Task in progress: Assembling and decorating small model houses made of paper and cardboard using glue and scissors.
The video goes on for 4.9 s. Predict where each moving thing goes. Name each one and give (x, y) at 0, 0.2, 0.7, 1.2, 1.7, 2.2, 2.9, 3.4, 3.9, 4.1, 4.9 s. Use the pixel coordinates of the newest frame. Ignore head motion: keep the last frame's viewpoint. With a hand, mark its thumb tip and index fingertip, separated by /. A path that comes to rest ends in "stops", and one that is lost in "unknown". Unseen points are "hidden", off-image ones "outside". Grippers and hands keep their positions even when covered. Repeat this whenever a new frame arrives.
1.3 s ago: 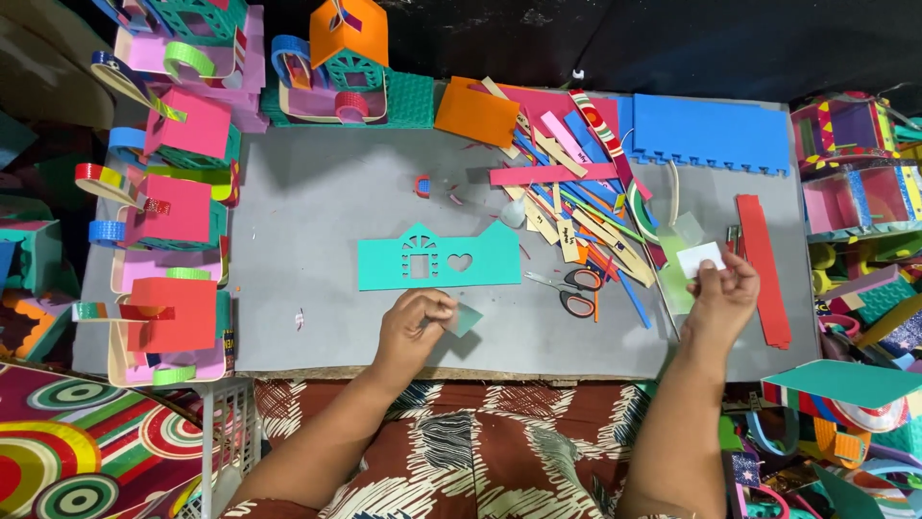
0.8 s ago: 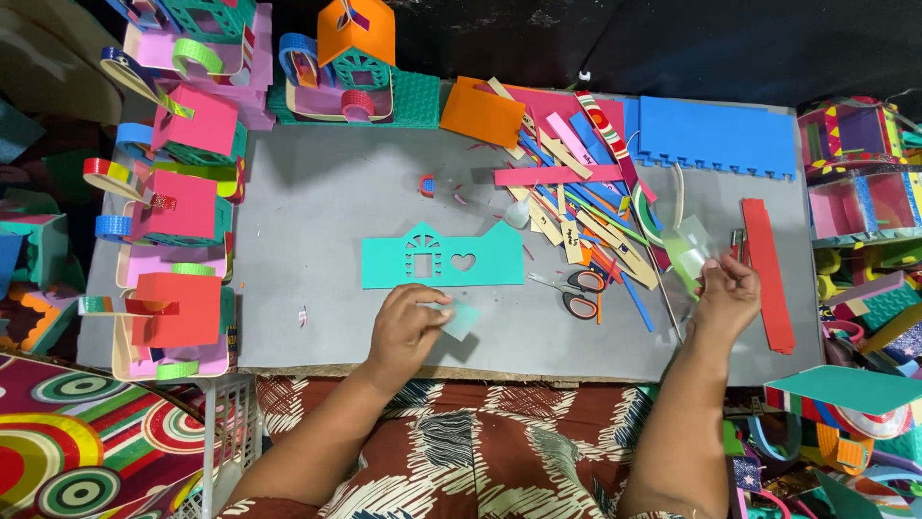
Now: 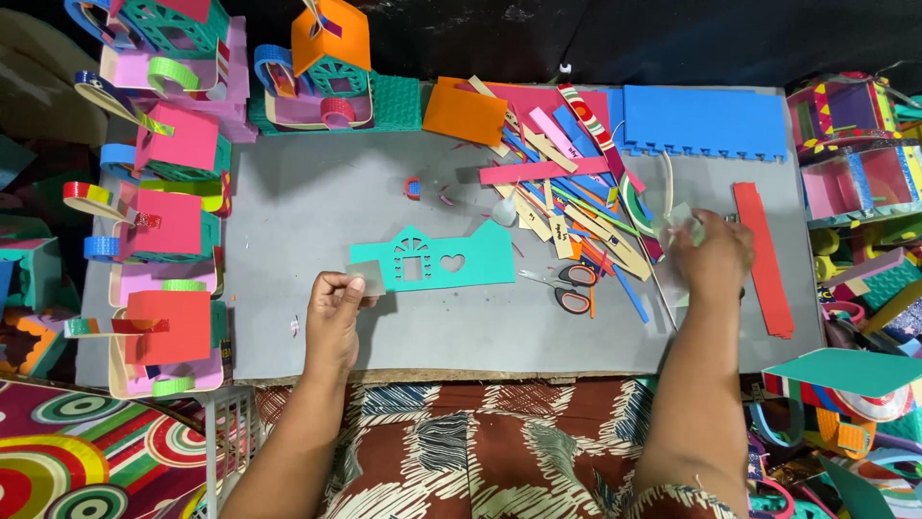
translucent plastic square: (366, 278) (365, 269) (386, 266) (379, 269) (379, 270) (389, 277) (399, 282) stops
translucent plastic square: (683, 226) (674, 219) (504, 250) (417, 271) stops
left hand: (357, 285)/(351, 285) (365, 274)/(354, 274) (379, 262)/(373, 265) (379, 270)/(372, 274) (369, 267)/(364, 269) (378, 272)/(373, 279) (405, 288)/(387, 281) (394, 292)/(390, 301) (397, 292)/(390, 303) (395, 293)/(392, 298) (394, 268)/(385, 273)
right hand: (679, 233)/(698, 213) (684, 222)/(694, 218) (509, 258)/(515, 238) (442, 268)/(439, 246) (446, 261)/(445, 248) (445, 259)/(443, 252) (406, 293)/(408, 267) (414, 288)/(410, 292) (415, 287)/(413, 293) (417, 286)/(414, 291) (410, 279)/(413, 261)

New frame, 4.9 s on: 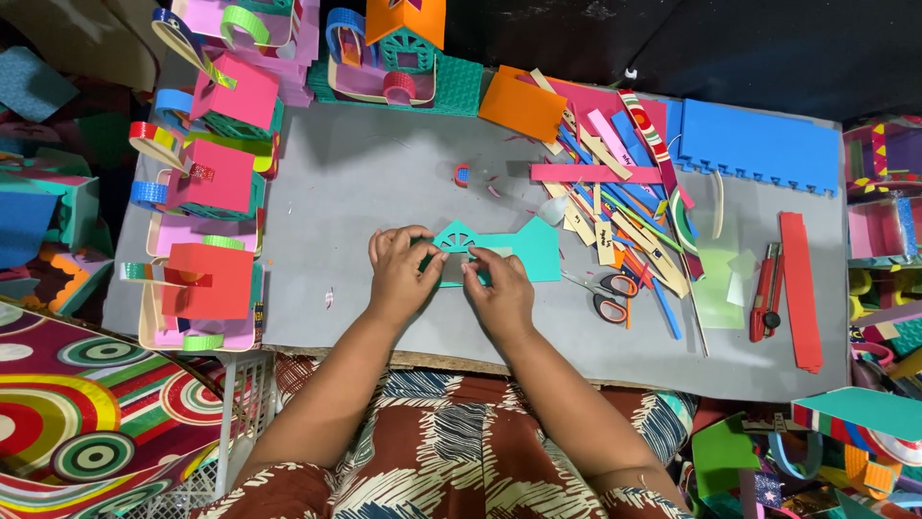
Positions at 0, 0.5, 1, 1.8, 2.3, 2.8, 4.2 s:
small white glue bottle: (552, 211) (552, 211) (552, 211) (552, 211) (562, 218) (521, 248) (526, 245)
left hand: (448, 254)/(437, 257) (433, 255)/(438, 249) (448, 280)/(443, 249) (439, 278)/(447, 253) (449, 287)/(456, 264) (446, 291)/(451, 257) (460, 290)/(450, 272)
right hand: (464, 266)/(471, 249) (465, 262)/(472, 249) (462, 262)/(473, 250) (535, 222)/(570, 189) (545, 221)/(554, 206) (512, 255)/(514, 231) (515, 251)/(520, 233)

